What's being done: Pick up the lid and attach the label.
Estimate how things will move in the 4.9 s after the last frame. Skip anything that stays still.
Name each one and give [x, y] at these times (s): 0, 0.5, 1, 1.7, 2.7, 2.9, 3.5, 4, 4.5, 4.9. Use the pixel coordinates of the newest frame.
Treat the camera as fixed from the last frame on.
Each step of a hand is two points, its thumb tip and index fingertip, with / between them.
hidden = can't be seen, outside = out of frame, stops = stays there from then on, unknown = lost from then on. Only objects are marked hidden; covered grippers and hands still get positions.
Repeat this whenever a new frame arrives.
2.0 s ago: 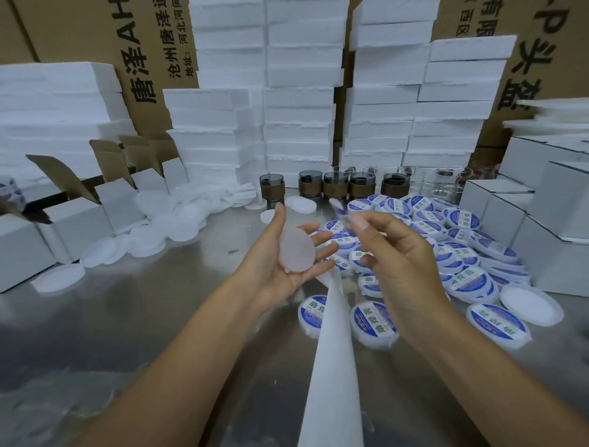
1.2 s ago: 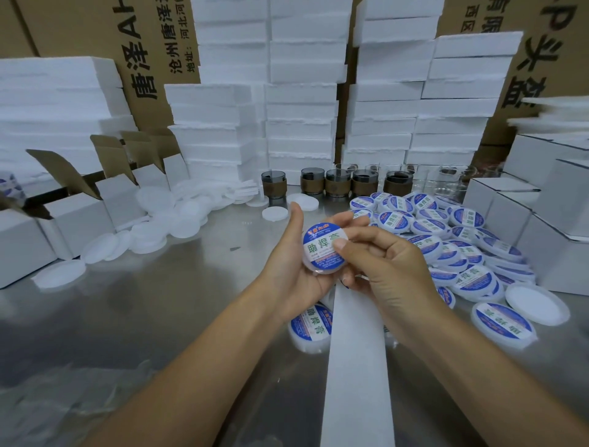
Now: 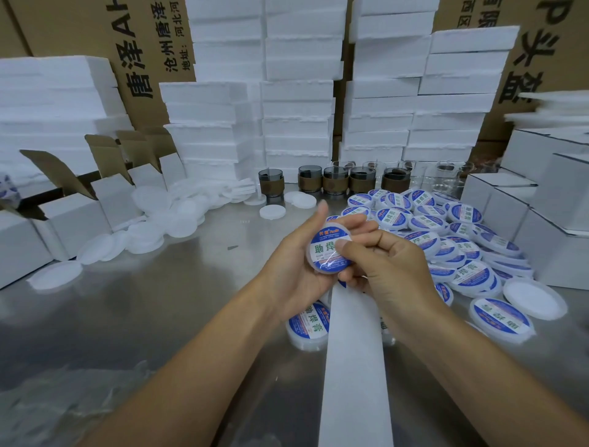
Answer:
round white plastic lid: [329, 248] [330, 246] [334, 248] [342, 232] hidden hidden hidden hidden hidden hidden
round white plastic lid: hidden hidden hidden hidden hidden hidden hidden hidden [272, 223] [287, 241]
white label backing strip: [355, 364] [355, 364] [355, 364] [355, 364] [355, 364] [355, 364] [337, 337] [337, 329] [340, 343] [343, 347]
round blue and white label: [329, 248] [330, 246] [335, 248] [342, 231] hidden hidden hidden hidden hidden hidden
left hand: [333, 206]/[372, 224] [347, 223]/[365, 217] [339, 213]/[366, 218] [354, 244]/[353, 226] [313, 221]/[326, 231] [304, 218]/[316, 231] [225, 208]/[230, 211] [198, 230]/[193, 236] [262, 209]/[275, 212] [291, 210]/[303, 215]
right hand: [334, 240]/[337, 244] [334, 236]/[349, 238] [343, 226]/[335, 241] [361, 220]/[357, 219] [411, 223]/[432, 197] [347, 248]/[343, 242] [332, 272]/[333, 254] [330, 266]/[328, 250] [331, 268]/[333, 251] [332, 265]/[335, 247]

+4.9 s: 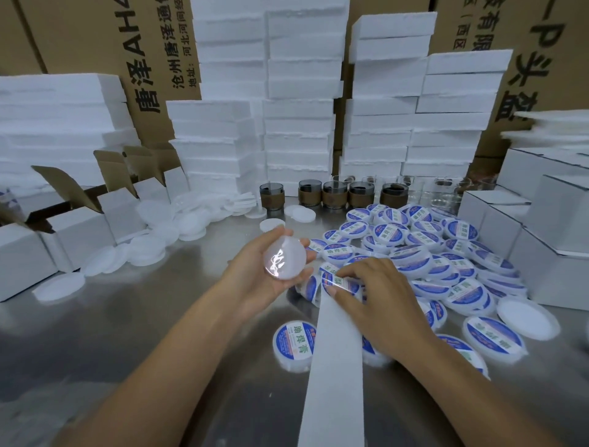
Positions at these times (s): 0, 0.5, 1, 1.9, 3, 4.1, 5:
round white plastic lid: [284, 257] [299, 286] [296, 271] [287, 271] [301, 273] [318, 275] [323, 278]
white label backing strip: [336, 364] [337, 360] [325, 362] [321, 361] [307, 375] stops
round blue and white label: [341, 285] [346, 262] [330, 275] [319, 274] [347, 229] [320, 273] [324, 277]
left hand: [288, 227]/[300, 231] [325, 250]/[330, 266] [326, 246]/[330, 255] [312, 244]/[311, 252] [293, 230]/[316, 251] [299, 233]/[333, 252] [313, 238]/[344, 250]
right hand: [327, 282]/[332, 263] [335, 267]/[341, 236] [323, 271]/[328, 247] [326, 279]/[326, 276] [336, 274]/[330, 232] [322, 267]/[331, 265] [327, 271]/[336, 267]

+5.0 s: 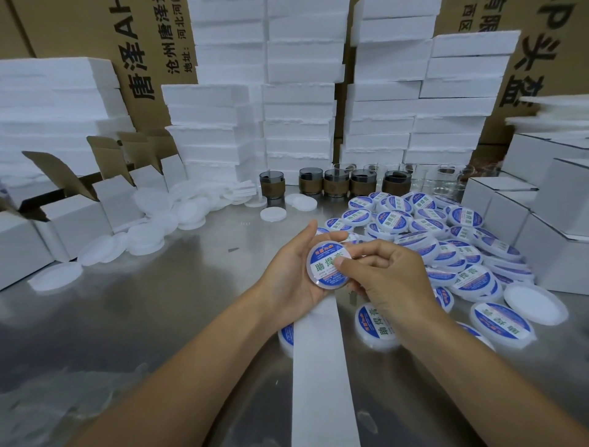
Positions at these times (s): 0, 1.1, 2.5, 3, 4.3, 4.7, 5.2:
round white plastic lid: [329, 265] [332, 266] [344, 239] hidden hidden hidden hidden
white label backing strip: [321, 364] [321, 364] [321, 364] [321, 364] [314, 322] [318, 319] [321, 328]
round blue and white label: [329, 264] [332, 266] [344, 238] hidden hidden hidden hidden
left hand: [318, 223]/[350, 236] [336, 240]/[356, 238] [336, 237]/[348, 235] [279, 235]/[282, 240] [162, 233]/[159, 226] [168, 230]/[155, 223] [224, 216]/[223, 198]
right hand: [332, 257]/[341, 253] [341, 243]/[363, 253] [347, 241]/[355, 222] [392, 236]/[404, 219] [311, 287]/[309, 243] stops

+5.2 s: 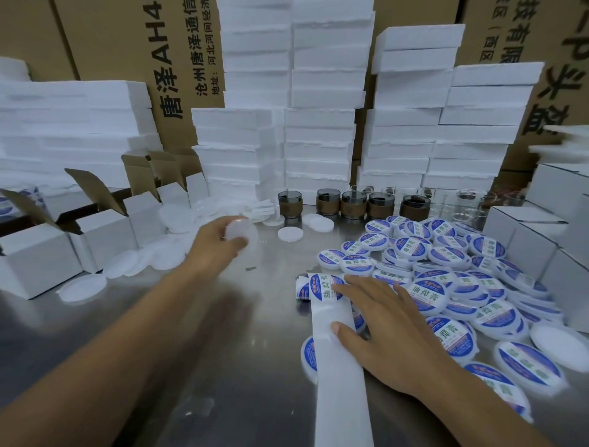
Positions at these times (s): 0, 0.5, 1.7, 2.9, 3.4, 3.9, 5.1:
round white plastic lid: [241, 236] [301, 260] [307, 287] [312, 292] [301, 287] [311, 277] [332, 294]
white label backing strip: [339, 359] [343, 374] [356, 373] [346, 378] [343, 380] [344, 401] [344, 401]
round blue and white label: [327, 288] [327, 291] [340, 272] [347, 293] [349, 233] [368, 243] [337, 295]
left hand: [244, 236]/[244, 218] [305, 255]/[315, 247] [326, 252]/[341, 258] [342, 266]/[344, 274] [325, 258]/[325, 265] [309, 234]/[323, 250] [316, 249]/[347, 270]
right hand: [330, 315]/[327, 270] [327, 321]/[326, 269] [339, 297]/[341, 261] [354, 295]/[354, 287] [349, 286]/[345, 255] [343, 302]/[350, 242] [336, 295]/[340, 293]

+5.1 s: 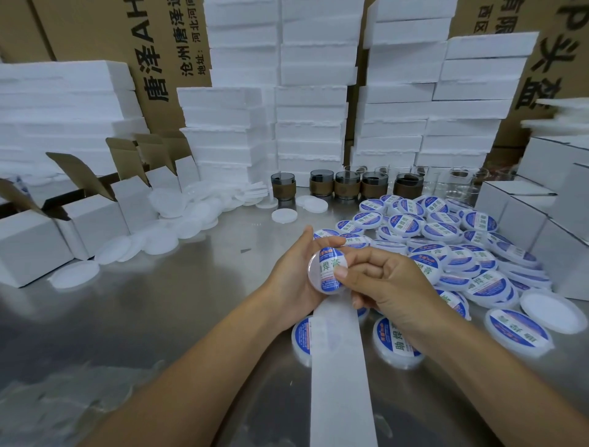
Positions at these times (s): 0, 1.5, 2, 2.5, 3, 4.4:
round white plastic lid: [328, 271] [335, 275] [339, 274] [342, 274] [351, 265] [353, 250]
round blue and white label: [332, 270] [336, 274] [340, 273] [342, 274] [351, 265] [353, 249]
left hand: [310, 227]/[342, 246] [325, 232]/[351, 247] [334, 279]/[361, 249] [348, 286]/[366, 248] [357, 261]/[372, 233] [360, 264]/[358, 239]
right hand: [331, 270]/[335, 268] [339, 274]/[346, 274] [342, 273]/[349, 273] [349, 263]/[357, 271] [360, 244]/[381, 262] [368, 238]/[366, 237]

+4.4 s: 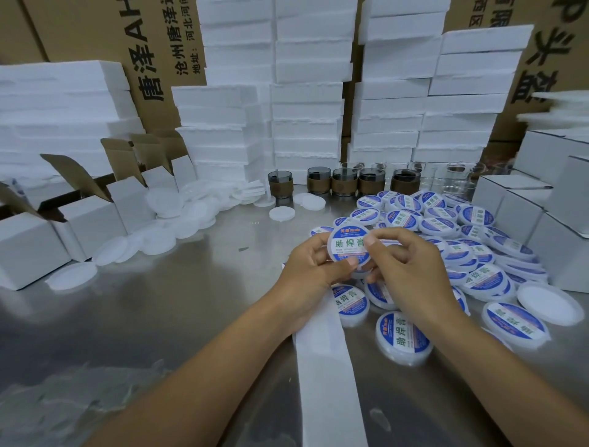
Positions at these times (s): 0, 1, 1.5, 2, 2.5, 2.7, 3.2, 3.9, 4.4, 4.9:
round white plastic lid: hidden hidden hidden hidden [171, 240] [181, 236] [189, 236] [294, 238] [297, 238] [308, 267]
white label backing strip: [325, 364] [325, 364] [305, 351] [306, 338] [311, 339] [311, 340] [314, 342] [317, 352] [329, 352] [343, 344]
left hand: [358, 260]/[356, 236] [311, 248]/[306, 253] [265, 216]/[257, 224] [196, 214]/[196, 209] [178, 240]/[166, 219] [189, 245]/[170, 213] [201, 240]/[191, 220] [299, 233]/[306, 216] [307, 233]/[315, 210] [330, 244]/[334, 246]
right hand: [365, 234]/[363, 233] [333, 272]/[319, 250] [320, 286]/[311, 252] [321, 284]/[307, 256] [324, 282]/[311, 252] [324, 282]/[312, 251] [326, 282]/[313, 252] [323, 285]/[330, 239] [338, 266]/[339, 244] [353, 258]/[352, 238]

